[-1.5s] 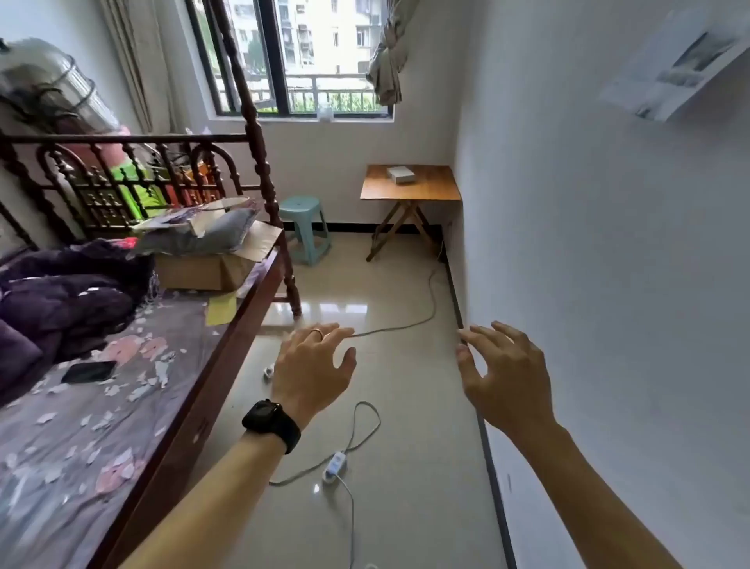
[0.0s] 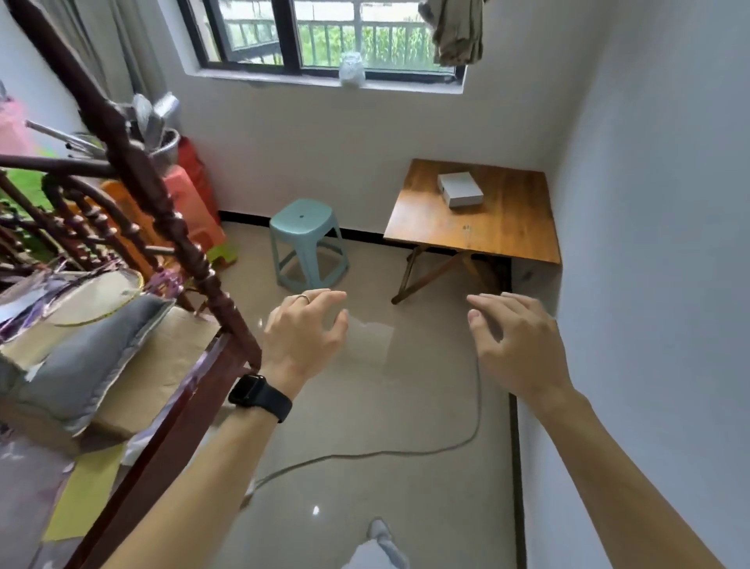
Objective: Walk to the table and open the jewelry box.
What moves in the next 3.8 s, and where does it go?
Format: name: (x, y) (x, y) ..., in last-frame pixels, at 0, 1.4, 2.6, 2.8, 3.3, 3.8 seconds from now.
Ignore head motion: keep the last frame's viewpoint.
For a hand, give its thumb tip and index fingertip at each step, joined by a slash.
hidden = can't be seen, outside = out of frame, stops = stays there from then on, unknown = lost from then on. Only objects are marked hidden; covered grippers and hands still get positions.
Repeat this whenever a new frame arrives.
left hand: (343, 311)/(341, 293) (347, 122)/(349, 121) (431, 139)/(436, 145) (438, 144)/(442, 151) (449, 166)/(456, 168) (452, 177)/(462, 179)
right hand: (475, 315)/(470, 299) (379, 118)/(380, 117) (432, 145)/(438, 150) (432, 152)/(436, 157) (450, 171)/(455, 177) (452, 189)/(461, 191)

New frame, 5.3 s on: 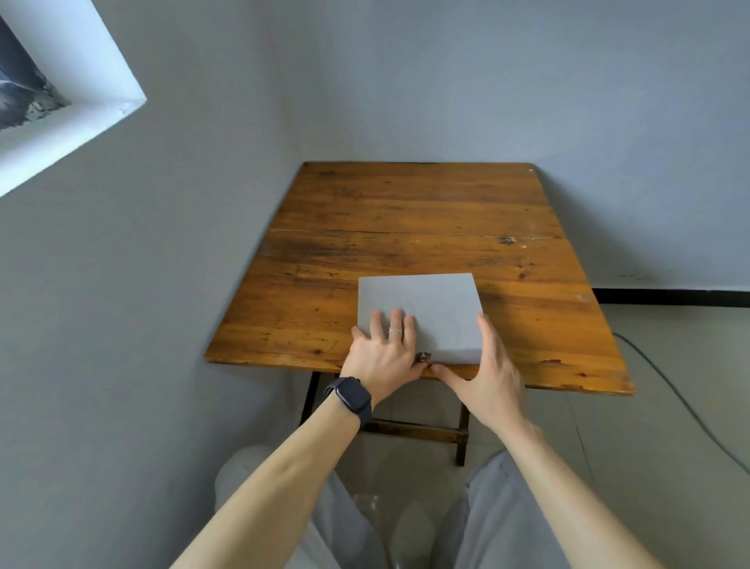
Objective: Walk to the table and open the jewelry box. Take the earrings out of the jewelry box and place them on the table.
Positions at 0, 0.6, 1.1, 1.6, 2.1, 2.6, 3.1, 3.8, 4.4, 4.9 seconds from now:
grey jewelry box: (421, 317) (419, 320) (421, 319) (420, 317) (420, 308) (414, 275) (407, 246) stops
left hand: (425, 358)/(402, 312) (424, 346)/(406, 312) (394, 356)/(386, 315) (387, 349)/(384, 312) (378, 250)/(358, 232) (363, 195)/(360, 183) (362, 171)/(362, 156) (375, 280)/(355, 255) (373, 287)/(353, 262) (372, 288)/(353, 264)
right hand: (434, 368)/(481, 315) (433, 370)/(481, 316) (444, 363)/(481, 317) (442, 357)/(489, 313) (439, 357)/(478, 318) (435, 332)/(475, 295) (428, 303)/(468, 270) (423, 292)/(450, 257) (382, 189)/(389, 184) (383, 185)/(382, 188)

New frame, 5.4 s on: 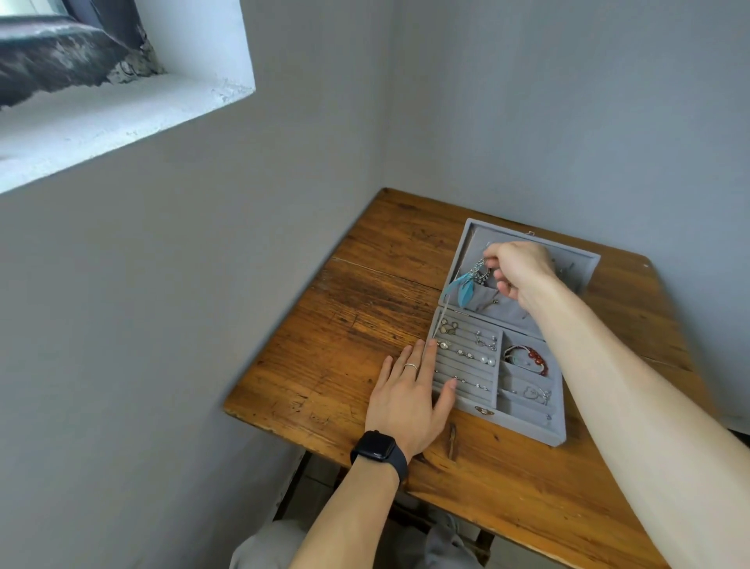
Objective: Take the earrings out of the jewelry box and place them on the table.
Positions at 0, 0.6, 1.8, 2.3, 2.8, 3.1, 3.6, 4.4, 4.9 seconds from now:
turquoise feather earring: (469, 283) (518, 354) (547, 425) (548, 421) (554, 457) (497, 495) (425, 534) (325, 493) (327, 443)
turquoise feather earring: (478, 284) (478, 284) hidden (486, 271) (450, 407) (421, 467) (353, 455) (279, 451) (308, 424)
left hand: (449, 378)/(428, 337) (451, 369)/(435, 336) (493, 254)/(484, 262) (488, 244)/(482, 252) (469, 371)/(462, 358) (437, 429)/(452, 401) (352, 413)/(369, 398) (280, 411)/(286, 411) (310, 375)/(320, 361)
right hand: (485, 250)/(483, 258) (545, 334)/(546, 333) (533, 381)/(534, 386) (542, 377)/(541, 379) (563, 397)/(558, 401) (521, 435)/(511, 425) (448, 447)/(439, 441) (345, 433)/(336, 437) (336, 386)/(327, 388)

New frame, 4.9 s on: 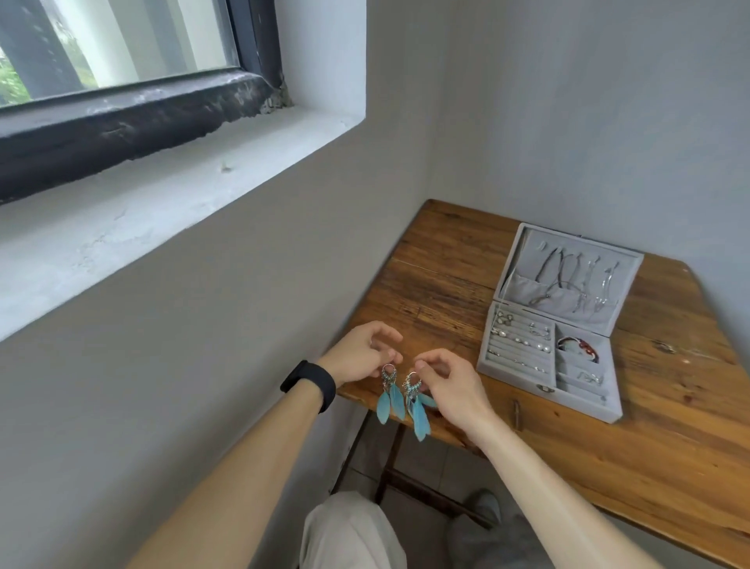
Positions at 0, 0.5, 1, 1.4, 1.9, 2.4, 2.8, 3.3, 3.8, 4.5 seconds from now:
turquoise feather earring: (417, 404) (408, 430) (414, 423) (421, 390) (419, 387) (410, 392) (418, 388) (416, 378) (410, 379) hidden
turquoise feather earring: (390, 394) (381, 426) (390, 417) (401, 384) (406, 355) (408, 358) (389, 348) (392, 359) (396, 362) hidden
left hand: (393, 352)/(402, 340) (387, 386)/(401, 371) (403, 374)/(412, 361) (403, 365)/(419, 342) (390, 345)/(386, 335) (375, 366)/(386, 355) (388, 354)/(380, 354) (385, 366)/(386, 348) (382, 373)/(387, 356) (454, 349)/(456, 318)
right hand: (417, 361)/(411, 361) (409, 396)/(402, 396) (410, 372)/(404, 372) (420, 356)/(413, 353) (427, 374)/(426, 359) (418, 393)/(420, 377) (430, 393)/(431, 378) (411, 391)/(419, 367) (404, 392)/(410, 361) (548, 381)/(541, 357)

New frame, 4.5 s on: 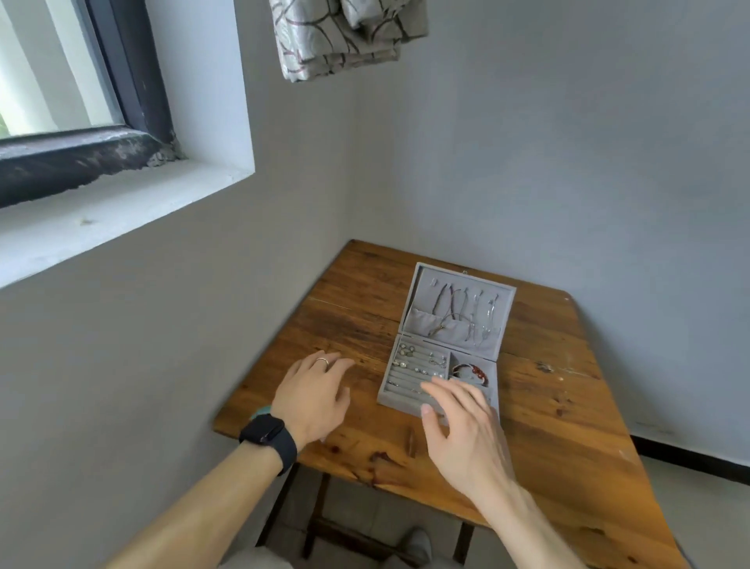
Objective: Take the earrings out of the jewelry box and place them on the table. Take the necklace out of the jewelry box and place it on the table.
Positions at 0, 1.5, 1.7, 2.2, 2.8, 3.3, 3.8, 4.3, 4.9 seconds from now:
dark red cord necklace: (445, 300) (452, 284) (459, 276) (473, 283) (475, 381) (457, 497) (433, 550) outside (435, 512)
left hand: (348, 381)/(353, 351) (416, 301)/(417, 282) (417, 303)/(417, 282) (424, 297)/(409, 274) (493, 357)/(493, 355) (472, 448)/(470, 457) (440, 522)/(435, 516) (451, 545)/(445, 541) (406, 431)/(415, 453)
right hand: (426, 405)/(424, 383) (468, 249)/(468, 249) (480, 235)/(480, 235) (496, 208)/(498, 209) (501, 329)/(503, 329) (470, 512)/(465, 523) (490, 531)/(477, 540) (474, 560)/(470, 564) outside

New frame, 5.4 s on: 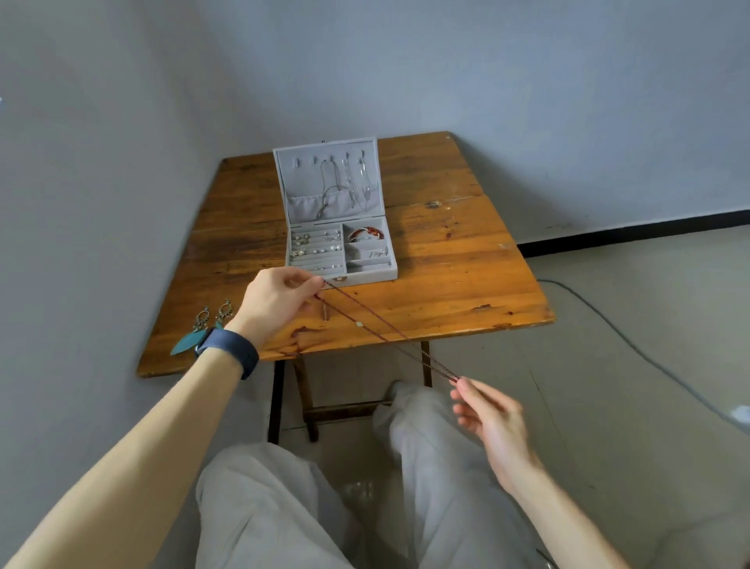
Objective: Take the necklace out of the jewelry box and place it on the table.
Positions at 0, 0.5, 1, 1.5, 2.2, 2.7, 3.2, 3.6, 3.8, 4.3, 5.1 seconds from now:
dark red cord necklace: (383, 330) (446, 285) (458, 286) (460, 283) (464, 248) stops
thin silver pendant necklace: (330, 184) (330, 184) (330, 184) (330, 184) (330, 184) (330, 184) (328, 166) (328, 154) (322, 116) (298, 56) (294, 28)
left hand: (320, 275)/(321, 287) (425, 209)/(417, 214) (458, 218)/(453, 220) (457, 218)/(457, 218) (423, 263)/(424, 246) (349, 246)/(352, 226) (300, 186)/(267, 153) (295, 193)/(276, 166) (291, 176)/(260, 146) (307, 86)/(274, 54) (313, 19)/(288, 19)
right hand: (461, 387)/(451, 384) (498, 349)/(499, 350) (490, 326)/(492, 334) (489, 318)/(489, 334) (487, 294)/(483, 281) (398, 236)/(391, 222) (324, 169)/(332, 171) (327, 120)/(327, 131) (319, 71)/(320, 85) outside/(282, 8) outside

